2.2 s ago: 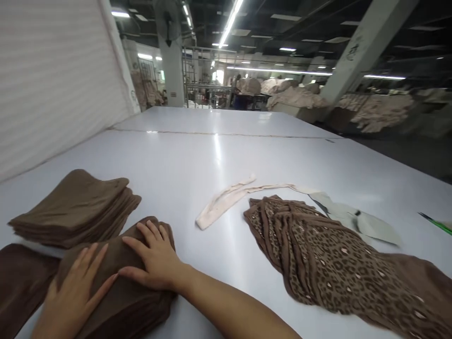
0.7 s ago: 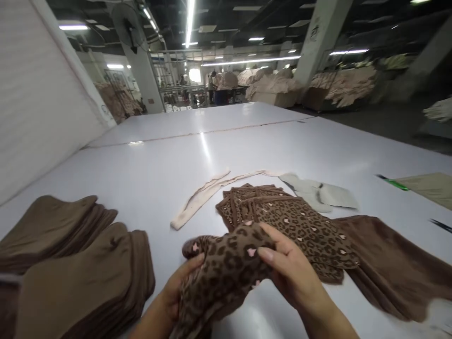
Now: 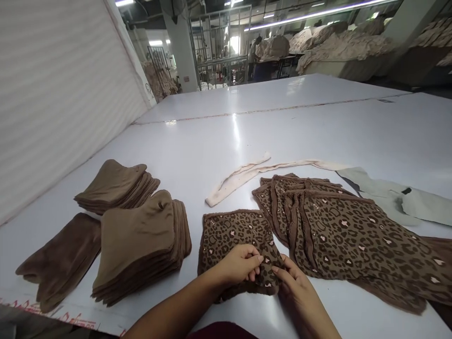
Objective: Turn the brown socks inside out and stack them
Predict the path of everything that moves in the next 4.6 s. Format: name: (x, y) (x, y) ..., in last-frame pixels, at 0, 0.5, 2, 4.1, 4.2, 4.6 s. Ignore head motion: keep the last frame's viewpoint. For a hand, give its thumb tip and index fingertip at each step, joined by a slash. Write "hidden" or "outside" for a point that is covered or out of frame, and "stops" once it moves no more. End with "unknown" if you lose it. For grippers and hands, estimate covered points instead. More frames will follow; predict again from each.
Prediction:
brown sock with leopard-print side: (239, 247) (242, 255) (244, 252) (282, 265) (285, 266) (258, 257)
left hand: (267, 258)/(261, 266) (266, 258)/(257, 264) (270, 290)/(261, 292) (266, 294)/(253, 299) (274, 290)/(259, 282) (242, 231)/(243, 245)
right hand: (271, 261)/(267, 258) (268, 263)/(261, 262) (246, 261)/(248, 269) (261, 243)/(254, 240) unknown

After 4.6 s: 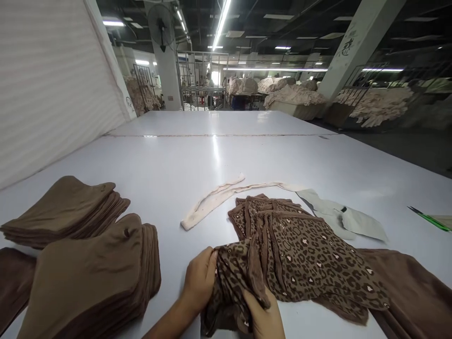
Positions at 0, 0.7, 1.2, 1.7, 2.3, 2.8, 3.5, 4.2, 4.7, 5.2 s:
brown sock with leopard-print side: (232, 285) (246, 299) (237, 312) (239, 307) (233, 303) (250, 316) (247, 269) (263, 273) (283, 301) (257, 311)
left hand: (216, 258)/(216, 274) (231, 269)/(224, 292) (233, 276)/(248, 278) (230, 267)/(233, 279) (230, 266)/(234, 269) (235, 283)/(226, 303) (237, 276)/(236, 268) (228, 275)/(224, 281) (238, 286)/(224, 308) (250, 287)/(248, 293)
right hand: (241, 281)/(236, 279) (246, 297)/(238, 286) (249, 303)/(239, 326) unknown

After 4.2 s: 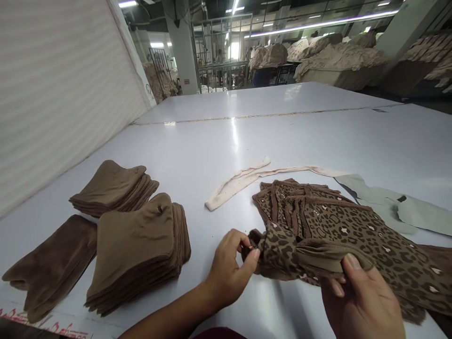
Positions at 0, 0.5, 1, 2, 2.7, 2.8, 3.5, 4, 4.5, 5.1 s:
brown sock with leopard-print side: (300, 257) (324, 287) (294, 291) (283, 273) (299, 259) (302, 260) (298, 285) (303, 270) (308, 278) (311, 258)
left hand: (259, 255)/(254, 259) (268, 266)/(254, 283) (284, 268)/(281, 274) (258, 240)/(252, 251) (280, 279)/(265, 288) (281, 285)/(265, 294) (283, 260)/(279, 271) (273, 256)/(267, 250) (288, 319)/(287, 327) (259, 263)/(267, 261)
right hand: (339, 257)/(331, 258) (371, 274)/(372, 265) (331, 265)/(316, 253) (288, 269)/(284, 254) (310, 245)/(312, 262) (316, 239)/(313, 243) (316, 270)/(300, 265) (312, 244)/(304, 242) (313, 241)/(311, 250) (291, 253)/(290, 243)

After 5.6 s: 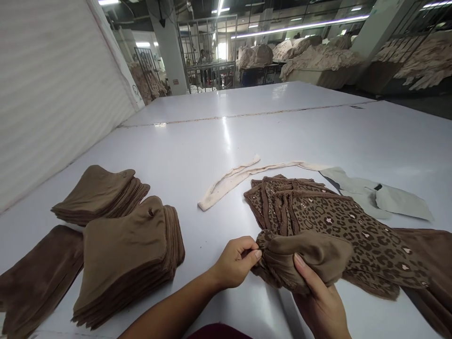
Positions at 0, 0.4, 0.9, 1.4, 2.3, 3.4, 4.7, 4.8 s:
brown sock with leopard-print side: (298, 260) (300, 260) (305, 271) (311, 279) (322, 294) (304, 313) (291, 287) (287, 285)
left hand: (263, 253)/(254, 261) (259, 269)/(255, 275) (267, 266)/(265, 269) outside (286, 280)/(272, 277) (302, 289)/(287, 292) (264, 253)/(259, 269) (264, 253)/(261, 269)
right hand: (297, 255)/(294, 236) (311, 246)/(306, 237) (305, 250)/(303, 243) unknown

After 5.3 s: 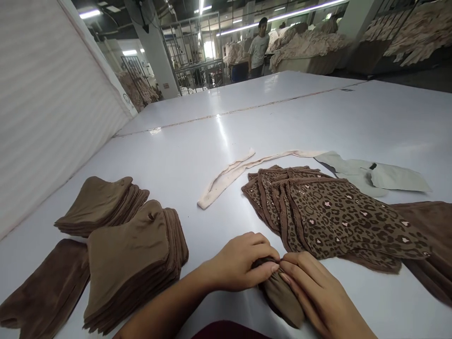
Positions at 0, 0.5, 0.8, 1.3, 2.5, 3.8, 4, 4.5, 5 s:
brown sock with leopard-print side: (281, 294) (292, 302) (283, 279) (278, 288) (274, 282) (267, 263) (265, 259) (264, 248) (259, 237)
left hand: (275, 266)/(282, 269) (286, 293)/(266, 297) (276, 273)/(263, 262) (275, 268)/(268, 270) (259, 271)/(260, 257) (267, 284)/(259, 269) (264, 273)/(257, 262) (262, 260)/(258, 258) (254, 249)/(250, 250)
right hand: (287, 279)/(275, 275) (288, 261)/(284, 270) (294, 261)/(286, 247) (280, 261)/(281, 271) (273, 262)/(267, 265) (272, 267)/(276, 275) (272, 260)/(274, 268) (269, 257)/(273, 263) (260, 251)/(263, 259)

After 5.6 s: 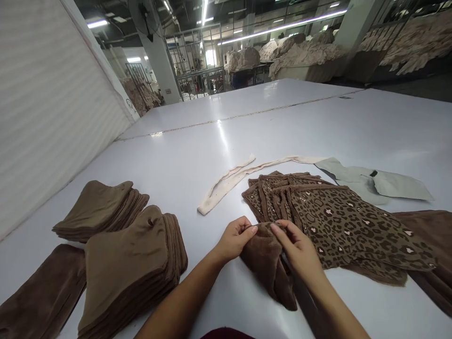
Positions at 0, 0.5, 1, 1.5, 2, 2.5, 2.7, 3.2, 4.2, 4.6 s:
brown sock with leopard-print side: (268, 261) (254, 248) (261, 266) (253, 267) (265, 263) (282, 259) (284, 258) (275, 266) (255, 271) (256, 266)
left hand: (258, 226)/(249, 232) (248, 234)/(242, 224) (263, 247)/(266, 252) (259, 226)/(253, 242) (260, 241)/(252, 250) (260, 243)/(259, 235) (262, 239)/(265, 235) (261, 238)/(264, 246) (257, 236)/(260, 236) (253, 227)/(262, 224)
right hand: (272, 226)/(268, 226) (283, 236)/(276, 234) (276, 251)/(266, 248) (283, 256)/(276, 242) (277, 237)/(275, 248) (296, 231)/(294, 231) (297, 230)/(293, 229) (291, 232)/(288, 231) (267, 245)/(278, 270) (303, 255)/(269, 233)

